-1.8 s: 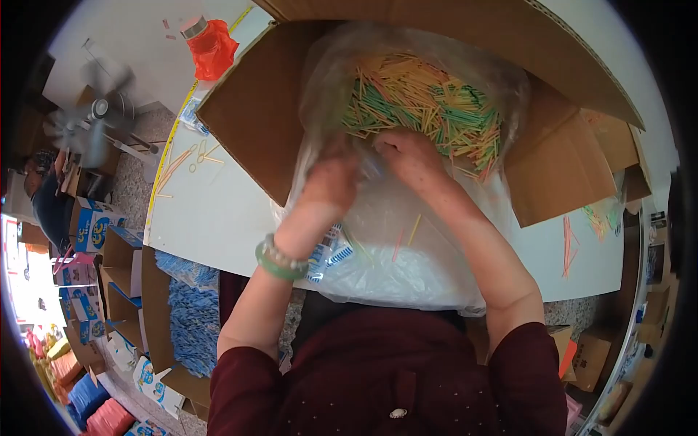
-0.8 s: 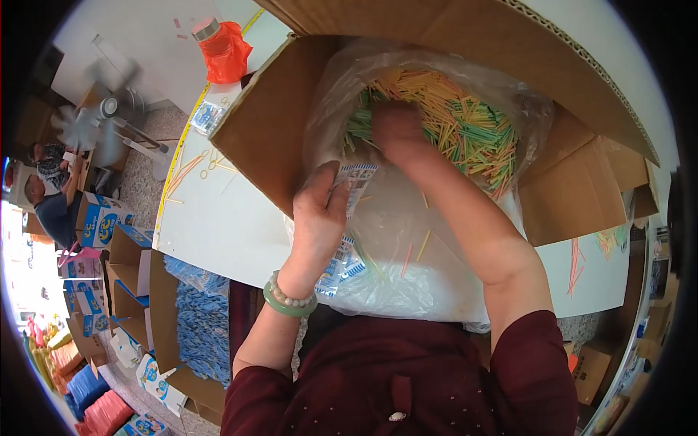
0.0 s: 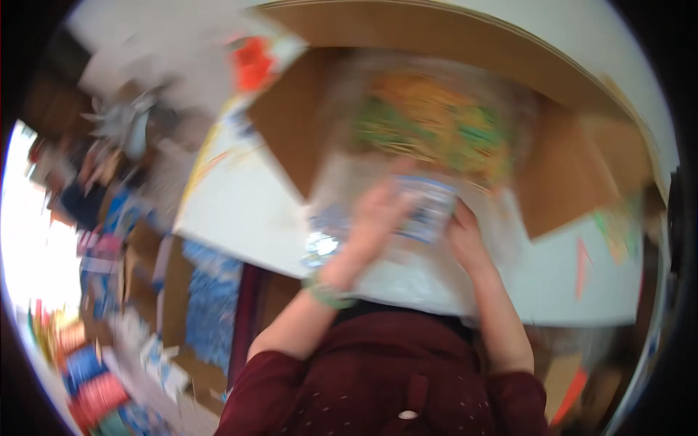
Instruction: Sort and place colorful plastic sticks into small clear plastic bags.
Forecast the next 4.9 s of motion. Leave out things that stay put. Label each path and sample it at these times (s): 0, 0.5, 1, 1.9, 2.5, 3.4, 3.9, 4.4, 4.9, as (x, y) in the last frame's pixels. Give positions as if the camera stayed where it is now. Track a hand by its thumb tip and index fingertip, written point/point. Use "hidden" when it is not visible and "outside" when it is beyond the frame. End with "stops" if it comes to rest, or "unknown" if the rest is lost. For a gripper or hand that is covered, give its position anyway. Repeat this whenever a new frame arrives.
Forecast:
small clear bag with blue print: (425, 208) (465, 228) (465, 234) (413, 243) (421, 241) (429, 252) (431, 240) (447, 246) (294, 237)
bunch of green and yellow sticks: hidden hidden hidden (456, 254) (478, 233) (448, 244) (428, 247) (358, 246) (293, 244)
left hand: (414, 198)/(416, 175) (464, 226)/(469, 209) (455, 226)/(449, 221) (414, 232)/(422, 227) (418, 245)/(406, 252) (430, 247)/(439, 242) (426, 245)/(432, 233) (435, 249)/(440, 238) (291, 227)/(290, 218)
right hand: (440, 209)/(433, 195) (453, 227)/(457, 209) (453, 237)/(457, 214) (443, 254)/(443, 249) (475, 223)/(475, 219) (437, 252)/(436, 234) (441, 253)/(440, 243) (440, 255)/(442, 248) (406, 261)/(404, 252)

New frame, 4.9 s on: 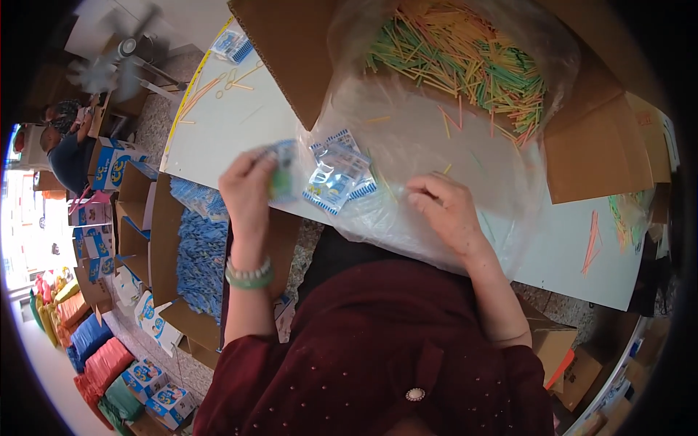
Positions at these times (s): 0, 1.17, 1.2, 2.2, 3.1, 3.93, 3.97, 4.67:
small clear bag with blue print: (281, 172) (266, 161) stops
small clear bag with blue print: (335, 179) (345, 165) (344, 164) (374, 183) (465, 192) (474, 209) (470, 210) (440, 202)
bunch of green and yellow sticks: (280, 181) (263, 164) stops
bunch of multicolored sticks: hidden hidden hidden (470, 109) hidden (439, 166) (439, 168) (486, 175)
left hand: (278, 161)/(276, 151) (341, 184)/(326, 153) (340, 184)/(325, 153) (365, 192)/(367, 182) (440, 183)/(442, 157) (446, 196)/(453, 196) (444, 194)/(451, 195) (424, 188)/(432, 182)
right hand: (413, 200)/(411, 189) (440, 66)/(443, 56) (443, 70)/(446, 60) (465, 121)/(473, 117) (430, 166)/(428, 149) (432, 173)/(438, 165) (434, 173)/(440, 165) (468, 168)/(466, 166)

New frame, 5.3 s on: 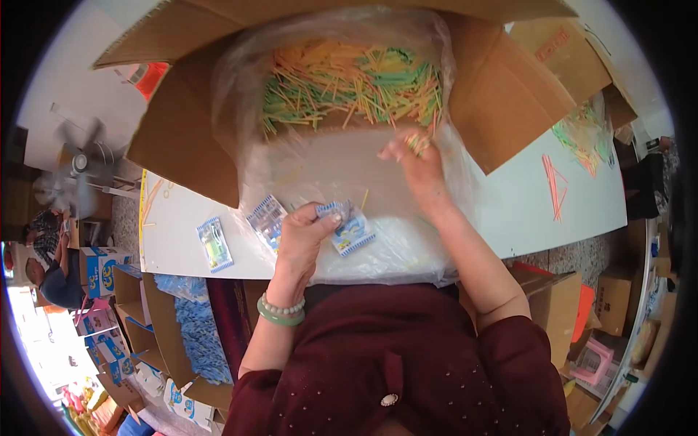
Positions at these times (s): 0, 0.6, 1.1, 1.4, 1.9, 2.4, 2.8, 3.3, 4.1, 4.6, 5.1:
small clear bag with blue print: (348, 228) (372, 233) (386, 219) (372, 206) (369, 228) (358, 223) (356, 222) (358, 222) (379, 232) stops
bunch of multicolored sticks: (416, 143) (406, 179) (381, 177) (366, 177) (374, 189) (384, 203) (375, 210) (408, 210) (385, 196) (385, 207) (391, 208)
left hand: (337, 215)/(342, 210) (355, 226)/(358, 224) (376, 213)/(391, 207) (363, 201)/(376, 190) (355, 214)/(355, 215) (355, 210)/(357, 206) (356, 222)/(353, 223) (352, 224)/(341, 230) (372, 232)/(365, 236) stops
right hand: (389, 145)/(389, 147) (383, 180)/(384, 173) (375, 187)/(374, 190) (363, 177)/(367, 171) (384, 185)/(384, 183) (374, 213)/(366, 208) (366, 220)/(360, 218) (400, 190)/(399, 193) (395, 175)/(392, 177) (391, 188)/(390, 191) (396, 184)/(391, 190)

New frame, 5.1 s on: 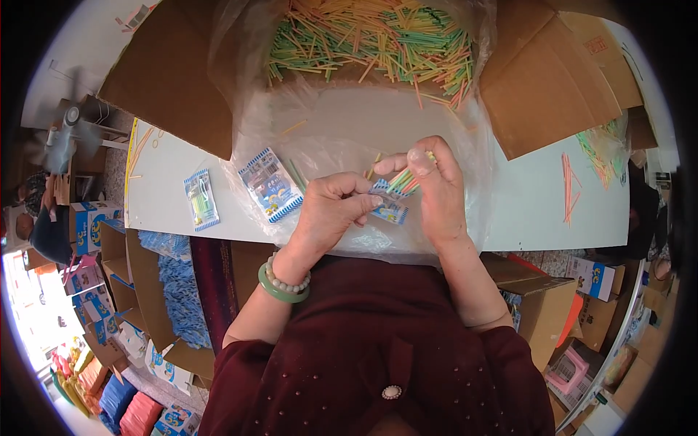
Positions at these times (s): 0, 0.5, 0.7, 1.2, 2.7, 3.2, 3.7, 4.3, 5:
small clear bag with blue print: (389, 203) (389, 203) (389, 205) (391, 200) (381, 178) (382, 185) (223, 216) (217, 190) (209, 198)
bunch of multicolored sticks: (409, 175) (424, 168) (412, 173) (404, 174) (382, 177) hidden hidden hidden (208, 202)
single yellow stick: (374, 165) (374, 165) (374, 165) (374, 165) (374, 165) (374, 165) (374, 165) (374, 165) (413, 167)
single pink stick: hidden hidden hidden hidden hidden hidden (358, 195) (358, 195) (399, 158)
left hand: (379, 201)/(375, 201) (378, 199)/(376, 197) (378, 200)/(377, 198) (382, 199)/(382, 192) (372, 186)/(381, 156) (377, 186)/(381, 171) (213, 196)/(215, 198) (199, 177)/(189, 164) (349, 237)/(346, 236)
right hand: (419, 149)/(411, 156) (435, 145)/(429, 147) (424, 149)/(420, 151) (401, 164)/(399, 170) (393, 187)/(386, 176) (389, 199)/(383, 191) (405, 198)/(407, 187) (385, 189)/(374, 185) (417, 170)/(423, 168)

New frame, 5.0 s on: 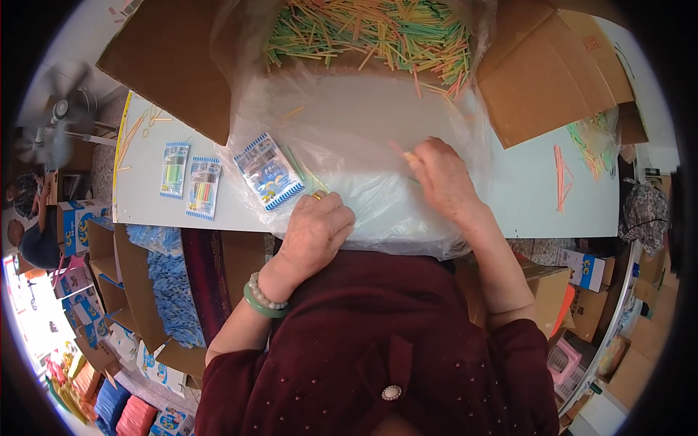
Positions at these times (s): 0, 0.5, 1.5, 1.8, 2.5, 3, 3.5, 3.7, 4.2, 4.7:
bunch of green, yellow and orange sticks: hidden hidden hidden (428, 63) (410, 95) (397, 117) (333, 128) (341, 134) (364, 150) (400, 147)
left hand: (347, 227)/(344, 226) (379, 198)/(384, 169) (378, 200)/(382, 171) (364, 193)/(367, 163) (380, 127)/(381, 108) (269, 182)/(244, 184) (265, 190)/(249, 203) (258, 189)/(249, 198) (316, 153)/(317, 153) (281, 184)/(265, 181)
right hand: (415, 160)/(421, 158) (414, 161)/(415, 158) (443, 16)/(445, 12) (412, 68)/(402, 78) (370, 137)/(365, 121) (382, 122)/(385, 114) (330, 132)/(337, 124) (299, 116)/(302, 112) (347, 154)/(353, 147) (384, 149)/(387, 146)

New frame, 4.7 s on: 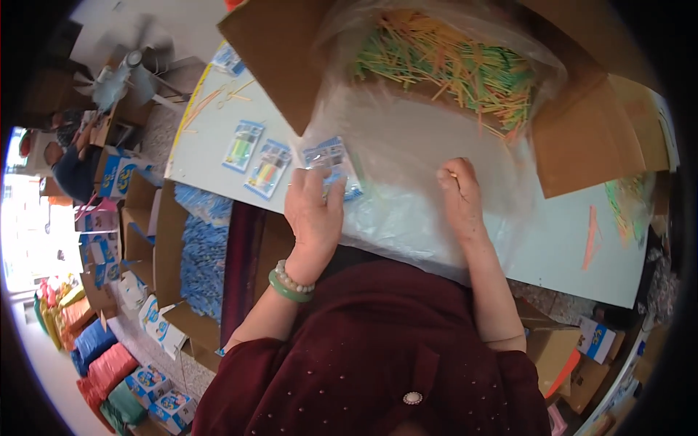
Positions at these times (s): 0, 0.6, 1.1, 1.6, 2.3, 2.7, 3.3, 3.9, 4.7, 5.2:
small clear bag with blue print: (333, 168) (320, 177) (365, 185) (391, 199) (393, 199) (417, 216) (407, 196) (416, 195) (249, 147) (256, 150)
bunch of green, yellow and orange sticks: (453, 175) (438, 194) (435, 197) (432, 201) (438, 192) (442, 185) (415, 191) hidden hidden (254, 154)
left hand: (341, 184)/(327, 177) (313, 183)/(297, 194) (339, 186)/(346, 184) (392, 191)/(391, 201) (386, 200)/(383, 200) (412, 212)/(406, 218) (398, 193)/(408, 191) (405, 201)/(406, 177) (247, 140)/(243, 143) (422, 233)/(431, 225)
right hand: (439, 175)/(441, 172) (427, 187)/(427, 183) (403, 189)/(400, 181) (404, 200)/(405, 200) (433, 196)/(430, 191) (453, 156)/(437, 152) (423, 206)/(415, 187) (423, 205)/(421, 199) (470, 214)/(475, 194) (468, 226)/(468, 216)

